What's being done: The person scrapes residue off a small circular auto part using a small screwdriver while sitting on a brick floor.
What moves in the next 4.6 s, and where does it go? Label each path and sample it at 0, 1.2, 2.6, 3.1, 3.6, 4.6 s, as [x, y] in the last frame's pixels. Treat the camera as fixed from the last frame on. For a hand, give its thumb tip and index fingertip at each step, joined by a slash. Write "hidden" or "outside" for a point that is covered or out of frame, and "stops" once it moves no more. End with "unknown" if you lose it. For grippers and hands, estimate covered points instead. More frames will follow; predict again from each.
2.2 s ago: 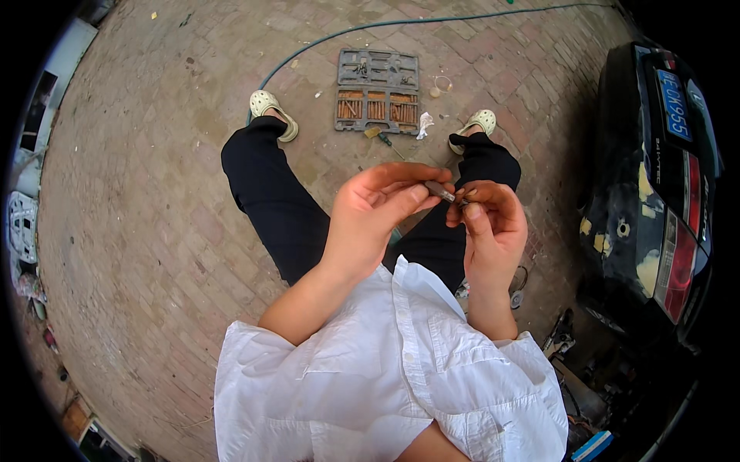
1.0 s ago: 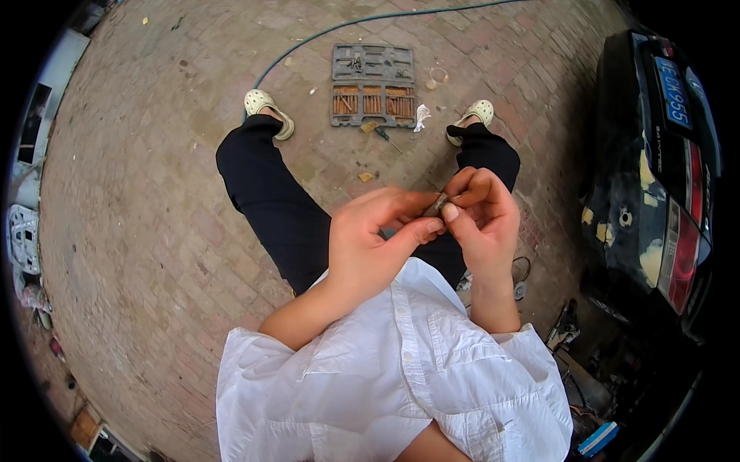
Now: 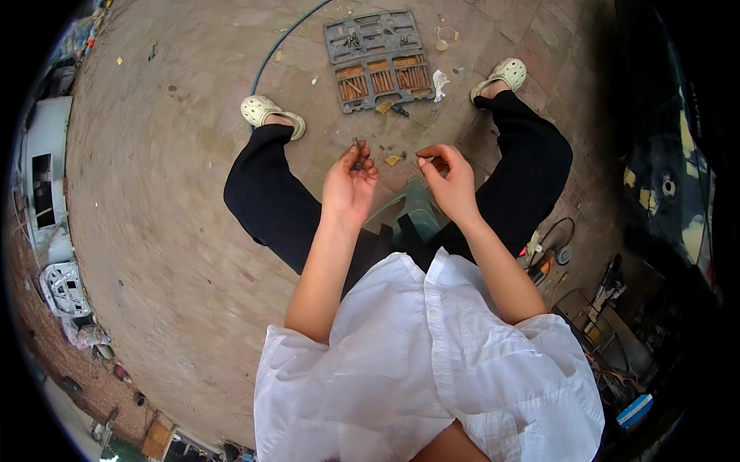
small cylindrical metal part: [356, 148] [348, 65] [377, 333] [358, 332] [398, 335] [416, 368]
green-handled screwdriver: [397, 110] [410, 85] [435, 382] [429, 377] [450, 368] outside
left hand: [353, 150]/[362, 144] [349, 68]/[354, 63] [343, 331]/[389, 313] [324, 340]/[365, 310] [365, 335]/[409, 305] [376, 382]/[424, 332]
right hand: [423, 162]/[424, 156] [418, 97]/[413, 92] [471, 342]/[457, 340] [455, 343]/[441, 341] [454, 344]/[440, 306] [462, 394]/[492, 391]

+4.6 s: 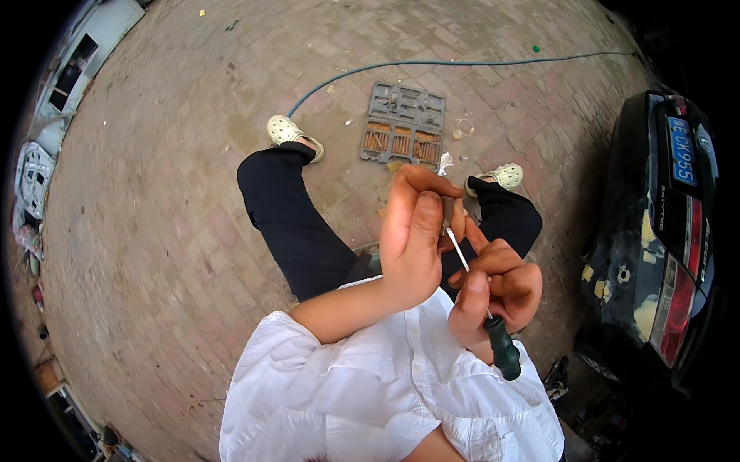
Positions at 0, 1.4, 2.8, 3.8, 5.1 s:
left hand: [427, 200]/[453, 194] [430, 225]/[447, 208] [424, 210]/[439, 204] [414, 181]/[451, 196] [421, 214]/[434, 194]
right hand: [468, 273]/[489, 283] [462, 280]/[488, 290] [457, 271]/[481, 282] [481, 266]/[494, 281] [446, 272]/[474, 285]

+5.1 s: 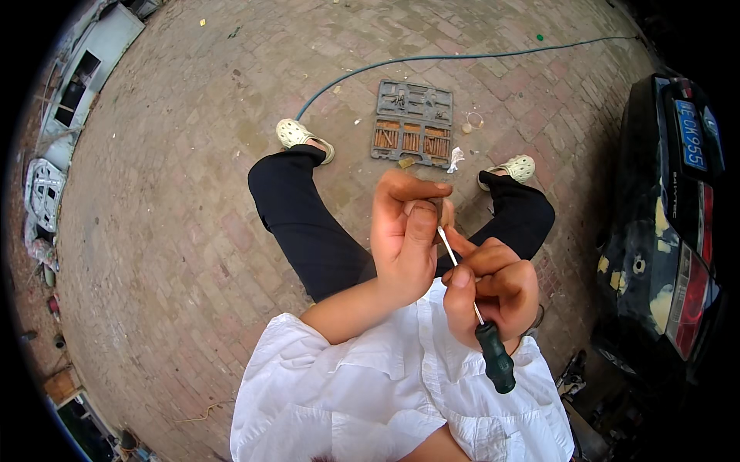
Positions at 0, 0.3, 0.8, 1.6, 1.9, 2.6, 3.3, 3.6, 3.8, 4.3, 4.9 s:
green-handled screwdriver: [476, 310] [475, 309] [477, 305] [480, 303] [486, 300] [485, 289] [477, 300] [484, 296] [480, 296] [472, 300] [476, 293]
left hand: [421, 212]/[435, 192] [415, 209]/[432, 196] [417, 201]/[433, 192] [416, 199]/[431, 193] [416, 202]/[434, 193] [414, 199]/[430, 188] [417, 194]/[435, 188] [412, 190]/[432, 188] [411, 186]/[435, 186] [415, 191]/[433, 188] [412, 181]/[433, 185]
right hand: [449, 270]/[478, 282] [450, 267]/[476, 281] [452, 261]/[476, 273] [454, 261]/[479, 271] [464, 253]/[485, 268] [462, 243]/[483, 257] [453, 255]/[476, 266] [460, 251]/[481, 265] [461, 254]/[482, 266] [448, 254]/[471, 269] [451, 251]/[474, 263]

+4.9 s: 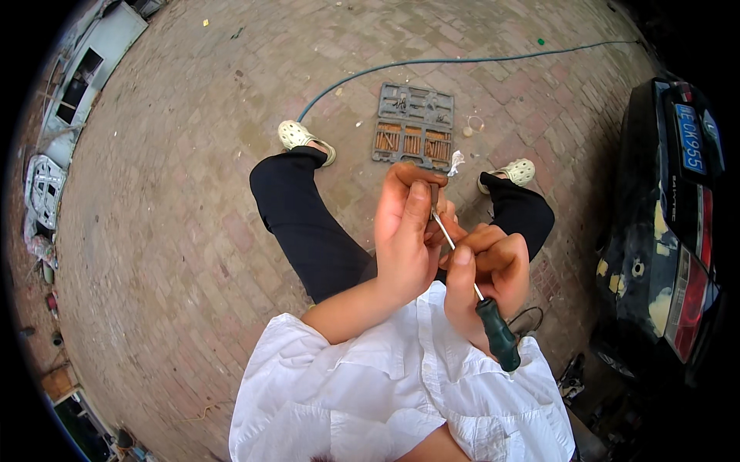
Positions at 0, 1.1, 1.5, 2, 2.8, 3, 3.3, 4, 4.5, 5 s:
green-handled screwdriver: [478, 292] [491, 288] [507, 281] [489, 300] [480, 305] [480, 307] [474, 306] [474, 307] [475, 303] [470, 302]
left hand: [415, 182]/[435, 185] [413, 181]/[440, 184] [420, 182]/[453, 186] [430, 196]/[443, 187] [420, 204]/[445, 191] [420, 208]/[440, 193] [419, 208]/[433, 191] [417, 204]/[441, 194] [417, 197]/[442, 191] [424, 195]/[442, 187]
right hand: [453, 251]/[475, 262] [471, 245]/[489, 259] [496, 246]/[507, 256] [465, 258]/[490, 269] [463, 267]/[485, 279] [458, 266]/[481, 279] [455, 264]/[476, 277] [454, 267]/[477, 278] [456, 261]/[479, 273] [451, 259]/[474, 271]

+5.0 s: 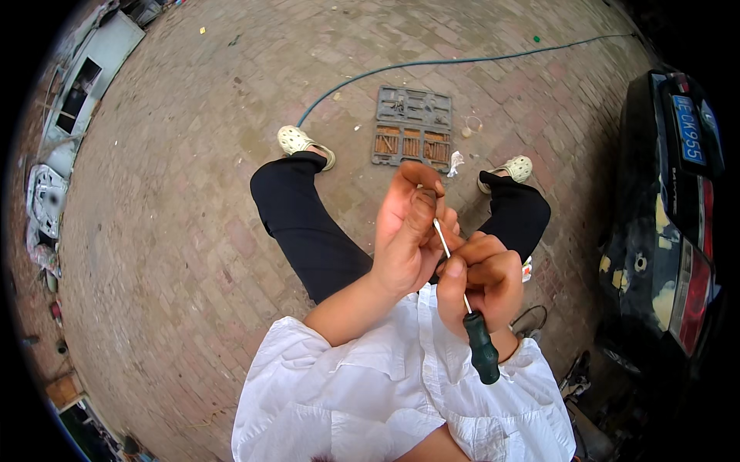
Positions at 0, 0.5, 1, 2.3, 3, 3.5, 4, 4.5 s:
small cylindrical metal part: [431, 204] [428, 202] [406, 192] [361, 122] [328, 100] [349, 107] [418, 142] [462, 216]
green-handled screwdriver: [466, 301] [467, 299] [450, 290] [441, 178] [389, 275] [405, 242] [498, 161] [528, 252]
left hand: [417, 196]/[436, 188] [414, 191]/[435, 187] [386, 181]/[412, 176] [354, 111]/[366, 116] [324, 96]/[332, 99] [344, 100]/[350, 104] [407, 129]/[421, 136] [450, 196]/[458, 195]
right hand: [447, 259]/[470, 271] [446, 256]/[468, 270] [437, 245]/[454, 255] [427, 167]/[424, 168] [395, 275]/[402, 279] [404, 243]/[410, 251] [493, 150]/[461, 151] [480, 238]/[488, 215]

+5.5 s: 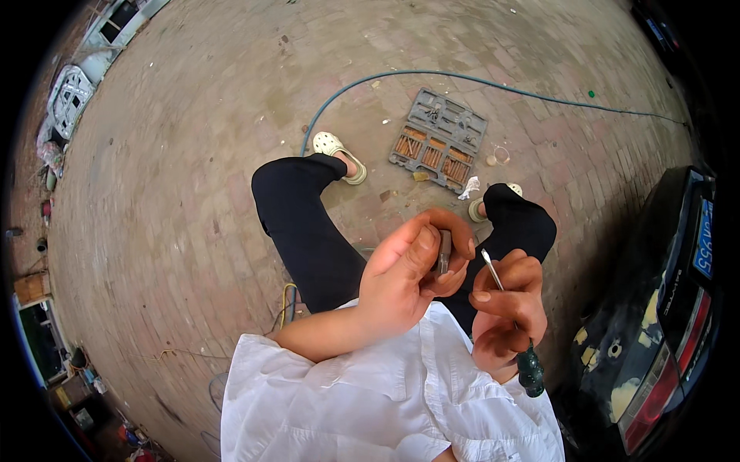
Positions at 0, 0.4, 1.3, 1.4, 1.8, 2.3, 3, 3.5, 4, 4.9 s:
small cylindrical metal part: [444, 251] [438, 260] [449, 267] [447, 267] [439, 268] [437, 264] [440, 262] [443, 259] [445, 252] [438, 253]
green-handled screwdriver: [513, 323] [508, 327] [510, 345] [507, 346] [490, 356] [477, 359] [484, 356] [479, 361] [487, 350] [479, 349]
left hand: [417, 226]/[460, 252] [413, 234]/[470, 246] [425, 246]/[477, 252] [422, 249]/[474, 251] [415, 271]/[460, 250] [411, 258]/[452, 251] [413, 256]/[454, 251] [418, 251]/[457, 248] [418, 244]/[464, 245] [417, 242]/[454, 242]
right hand: [523, 352]/[472, 292] [494, 317]/[505, 295] [495, 339]/[505, 315] [492, 340]/[502, 316] [468, 347]/[488, 326] [449, 338]/[473, 329] [448, 336]/[473, 330] [452, 338]/[480, 327] [455, 331]/[480, 322] [453, 328]/[479, 319]

